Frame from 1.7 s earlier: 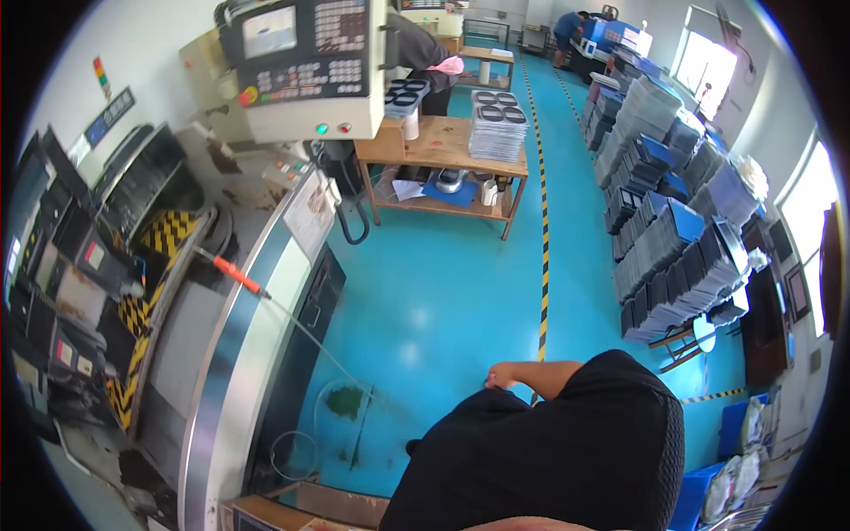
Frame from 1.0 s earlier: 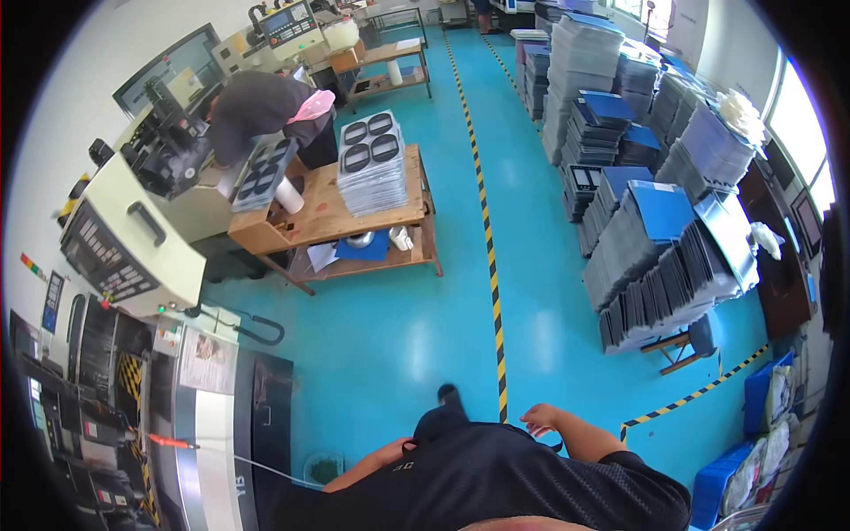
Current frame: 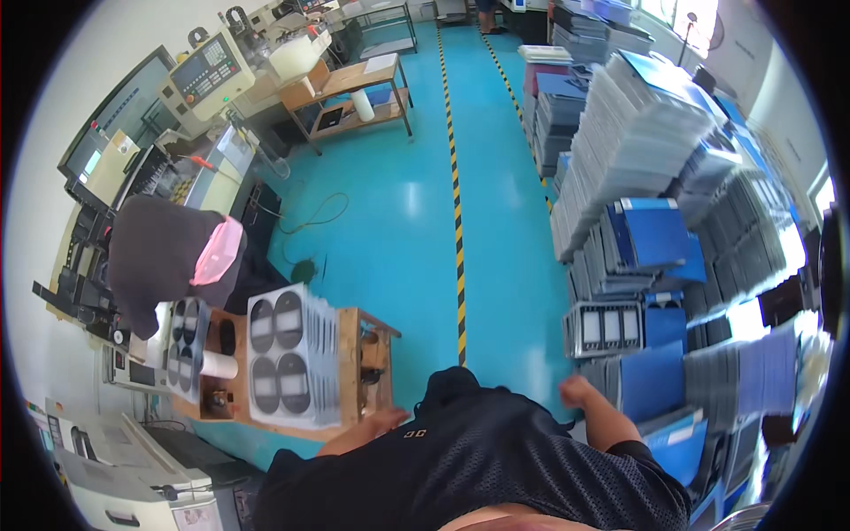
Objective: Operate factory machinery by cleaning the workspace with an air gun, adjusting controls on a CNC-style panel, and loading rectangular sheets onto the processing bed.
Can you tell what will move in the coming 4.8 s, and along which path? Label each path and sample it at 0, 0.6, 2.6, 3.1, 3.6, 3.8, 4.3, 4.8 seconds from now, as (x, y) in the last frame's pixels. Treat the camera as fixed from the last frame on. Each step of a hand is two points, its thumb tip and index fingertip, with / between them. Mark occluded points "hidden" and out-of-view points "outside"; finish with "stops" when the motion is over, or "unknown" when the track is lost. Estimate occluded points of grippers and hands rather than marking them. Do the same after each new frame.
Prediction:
orange air gun: hidden hidden (302, 51) (302, 51) (292, 37) (318, 25) (279, 53) (278, 52)
left hand: (410, 413)/(408, 418) (408, 177)/(407, 184) (381, 40)/(388, 43) (358, 46)/(361, 48) (300, 31)/(297, 36) (285, 35)/(282, 40) (269, 59)/(264, 63) (269, 58)/(264, 63)
right hand: (560, 386)/(560, 394) (552, 250)/(554, 256) (434, 15)/(435, 17) (336, 29)/(335, 31) (298, 25)/(297, 27) (306, 16)/(303, 19) (282, 29)/(279, 30) (281, 31)/(277, 32)

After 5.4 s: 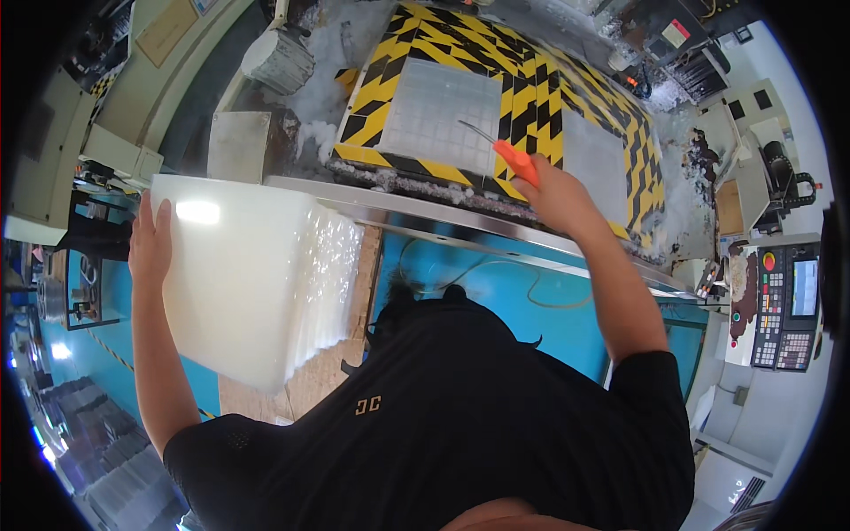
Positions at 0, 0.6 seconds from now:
orange air gun: (515, 161) (588, 78)
right hand: (529, 179)/(544, 166) (622, 128)/(645, 111)

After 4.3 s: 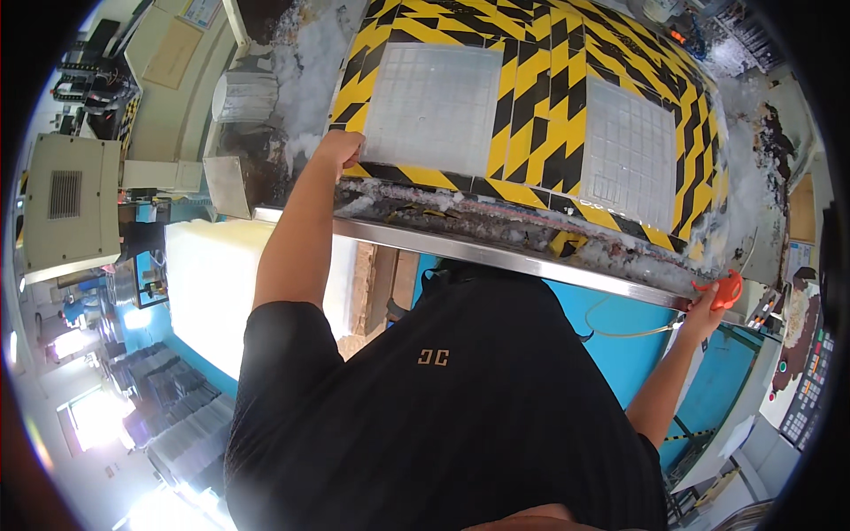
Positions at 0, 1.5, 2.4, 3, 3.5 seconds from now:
orange air gun: (725, 292) (719, 316) stops
clear sheet with machined grid: (433, 109) (436, 106) (440, 105) stops
clear sheet with machined grid: (628, 153) (632, 158) (631, 160) (634, 159) (534, 114)
left hand: (363, 138)/(361, 143) (354, 129)/(354, 130) (357, 105)/(370, 106) (365, 91)/(382, 86) (394, 91)/(406, 83)
right hand: (716, 284)/(712, 285) (675, 200)/(671, 210) (676, 195)/(672, 207) (683, 202)/(680, 203) (613, 159)/(606, 147)

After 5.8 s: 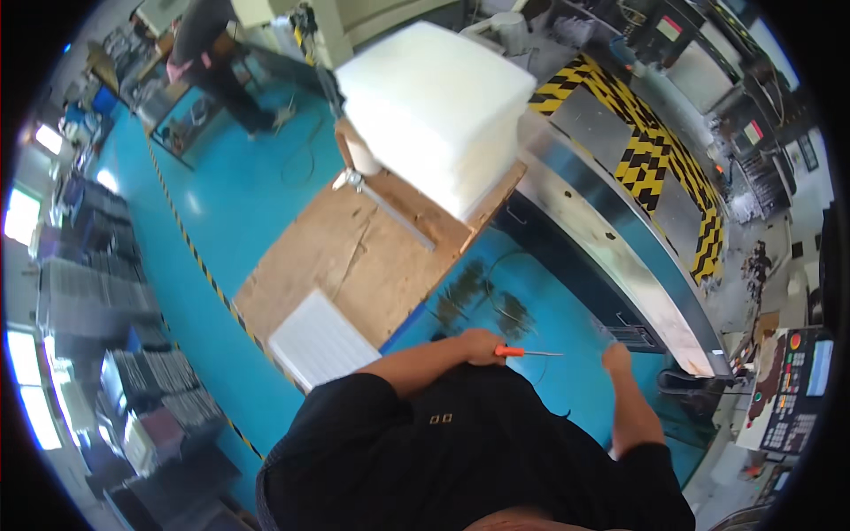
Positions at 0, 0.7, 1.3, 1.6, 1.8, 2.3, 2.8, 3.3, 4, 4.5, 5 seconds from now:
orange air gun: (509, 350) (627, 415) (584, 192) (580, 208) (593, 234) (631, 193) (585, 139) (615, 174) (619, 286) (650, 327) (637, 280)
left hand: (505, 363)/(501, 352) (443, 65)/(448, 55) (397, 75)/(377, 53) (391, 77)/(373, 57) unknown
right hand: (602, 340)/(605, 339) (662, 401)/(664, 369) (631, 175)/(639, 180) (631, 176)/(638, 179) (644, 191)/(652, 196) (653, 175)/(661, 185) (610, 128)/(611, 140) (635, 157)/(641, 169) (676, 235)/(685, 232) (697, 276)/(706, 277) (679, 249)/(688, 255)

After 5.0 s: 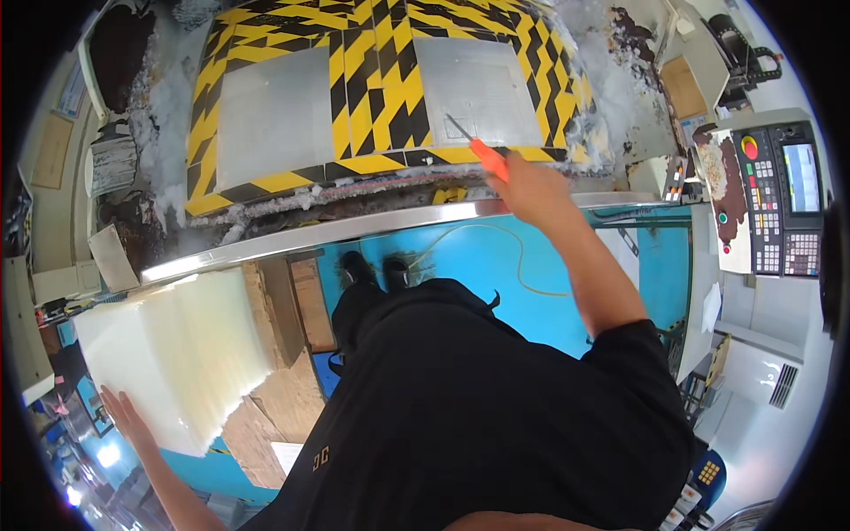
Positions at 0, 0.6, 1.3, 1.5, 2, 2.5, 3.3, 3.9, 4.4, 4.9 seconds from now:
orange air gun: (489, 159) (495, 187) (584, 189) (577, 158) (527, 105) (531, 80) (399, 146) (424, 103) (547, 313) (607, 195)
right hand: (498, 176)/(518, 164) (506, 207)/(525, 190) (585, 211)/(603, 205) (575, 178)/(594, 177) (508, 129)/(525, 132) (508, 83)/(516, 105) (414, 156)/(431, 145) (430, 135)/(439, 129) (589, 264)/(549, 227) (553, 247)/(556, 248)

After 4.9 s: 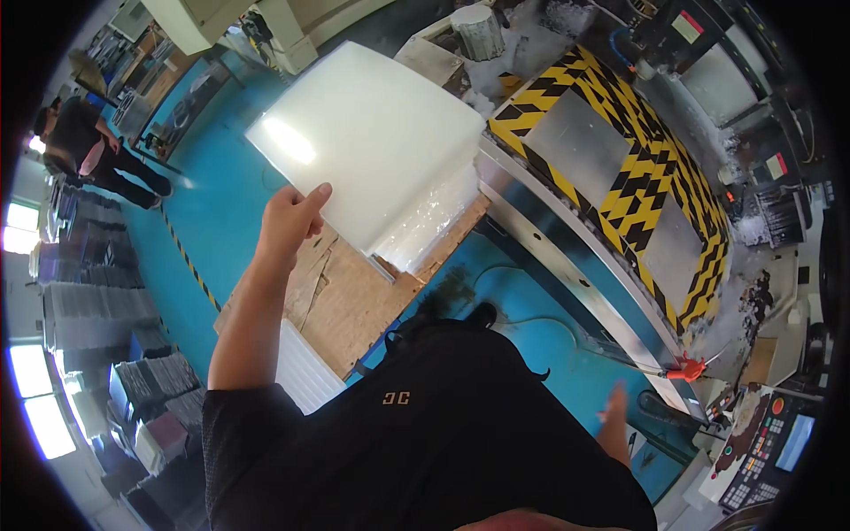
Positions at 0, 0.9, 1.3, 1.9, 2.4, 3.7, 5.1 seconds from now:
plain translucent plastic sheet: (365, 139) (359, 136) (352, 132) (572, 198) (688, 248) (673, 259) (680, 252)
plain translucent plastic sheet: hidden (356, 142) (342, 142) (538, 193) (595, 187) (597, 198) (614, 188)
left hand: (335, 178)/(321, 200) (333, 182)/(317, 203) (307, 200)/(312, 203) (424, 255)/(430, 225) (541, 184)/(541, 177) (551, 180)/(552, 173) (567, 146)/(568, 142)
right hand: (629, 393)/(625, 399) (456, 102)/(488, 108) (459, 65)/(449, 86) (626, 297)/(616, 265) (713, 290)/(712, 286) (679, 287)/(697, 294) (682, 262)/(698, 263)

